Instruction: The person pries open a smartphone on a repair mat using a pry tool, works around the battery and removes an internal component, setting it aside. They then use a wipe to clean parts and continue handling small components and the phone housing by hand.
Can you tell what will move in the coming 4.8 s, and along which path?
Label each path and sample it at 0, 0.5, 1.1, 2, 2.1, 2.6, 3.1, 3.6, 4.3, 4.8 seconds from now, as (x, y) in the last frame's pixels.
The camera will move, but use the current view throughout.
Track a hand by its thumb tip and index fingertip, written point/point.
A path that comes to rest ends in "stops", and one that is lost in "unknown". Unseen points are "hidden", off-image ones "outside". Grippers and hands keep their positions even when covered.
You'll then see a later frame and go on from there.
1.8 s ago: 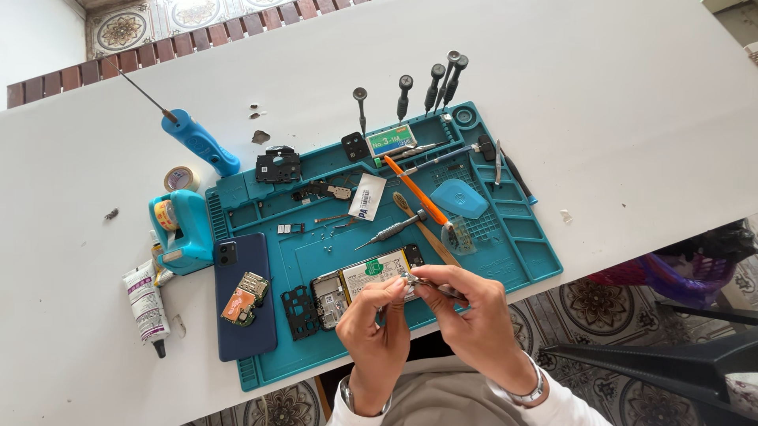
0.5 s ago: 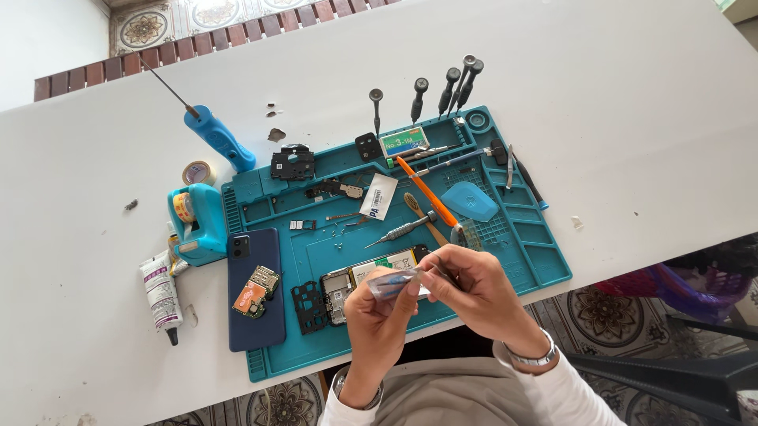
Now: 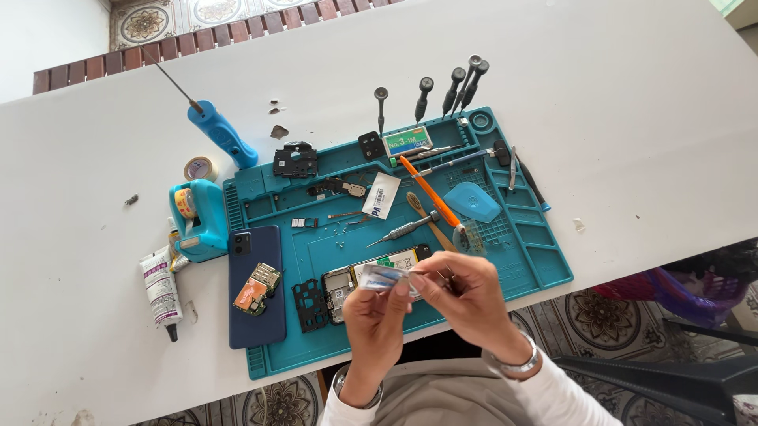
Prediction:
small clear plastic packet with blue print: (381, 278) (386, 277) (410, 277) (385, 258) (384, 256) (400, 264) (417, 278) (402, 289) (393, 286) (390, 284)
metal tweezers: (449, 280) (454, 276) (493, 232) (475, 254) (478, 282) (454, 284) (464, 282) (447, 284) stops
thin small flex cable: hidden hidden (419, 277) (392, 255) (391, 253) hidden hidden hidden hidden hidden
left hand: (403, 285)/(407, 280) (405, 290)/(418, 300) (413, 302)/(420, 318) (389, 277)/(401, 270) (387, 277)/(393, 265) (397, 282)/(406, 283) (403, 284)/(409, 270) (394, 283)/(404, 294) (377, 279)/(396, 289) (375, 280)/(393, 289)
right hand: (417, 280)/(414, 273) (422, 279)/(416, 278) (455, 227)/(449, 222) (442, 255)/(441, 240) (433, 275)/(437, 264) (411, 282)/(415, 266) (422, 290)/(442, 293) (409, 315)/(430, 301) (412, 293)/(425, 288) (413, 294)/(426, 291)

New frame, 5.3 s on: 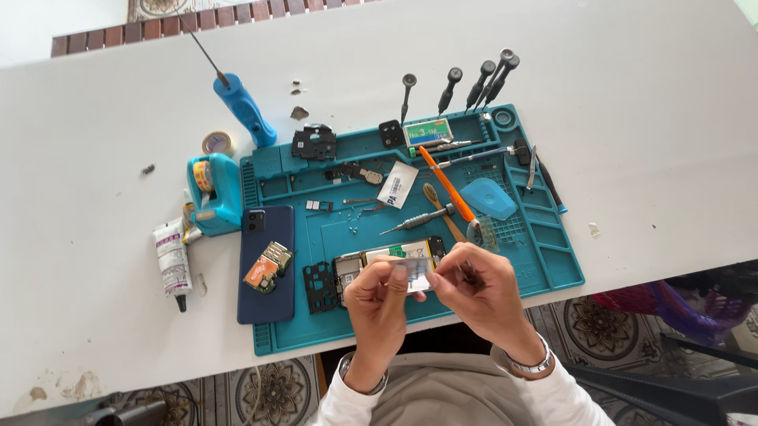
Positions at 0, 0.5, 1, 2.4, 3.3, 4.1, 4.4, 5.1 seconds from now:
small clear plastic packet with blue print: (413, 273) (445, 251) (432, 236) (402, 272) (405, 272) (412, 272) (409, 273) (379, 273)
metal tweezers: (471, 279) hidden hidden (460, 288) (460, 282) (457, 282) (454, 284) (479, 276)
left hand: (408, 269)/(418, 270) (441, 256)/(434, 245) (424, 246)/(420, 242) (383, 270)/(394, 273) (394, 266)/(405, 267) (401, 267)/(413, 275) (401, 266)/(414, 271) (364, 270)/(366, 279)
right hand: (429, 280)/(442, 277) (369, 356)/(374, 346) (356, 389)/(349, 369) (421, 289)/(419, 284) (424, 282)/(425, 269) (425, 275)/(429, 269) (421, 278)/(427, 269) (447, 260)/(439, 255)

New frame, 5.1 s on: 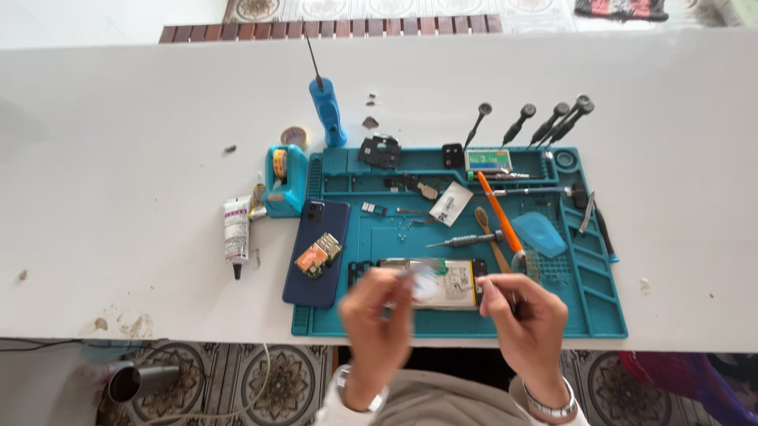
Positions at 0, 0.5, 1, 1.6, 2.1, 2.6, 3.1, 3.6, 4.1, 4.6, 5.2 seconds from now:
small clear plastic packet with blue print: (420, 282) (262, 226) (273, 241) stops
metal tweezers: (518, 306) (503, 305) (500, 330) (492, 326) (495, 324) (491, 319) (491, 315) (478, 290) (456, 294) (451, 290) (448, 289)
thin small flex cable: (469, 285) (453, 281) (439, 295) (433, 298) (442, 293) (442, 292) (442, 284) (439, 278) (432, 275) stops
left hand: (408, 275)/(408, 285) (260, 229)/(238, 224) (388, 294)/(385, 289) (430, 306)/(438, 304) (434, 295)/(444, 295) (438, 298)/(437, 286) (433, 291)/(435, 287) (434, 282)/(435, 275) stops
right hand: (487, 284)/(481, 278) (470, 287)/(466, 276) (450, 316)/(456, 303) (443, 322)/(451, 303) (453, 312)/(456, 308) (456, 310)/(456, 312) (457, 304)/(456, 306) (472, 298)/(468, 264) (445, 293)/(449, 266) stops

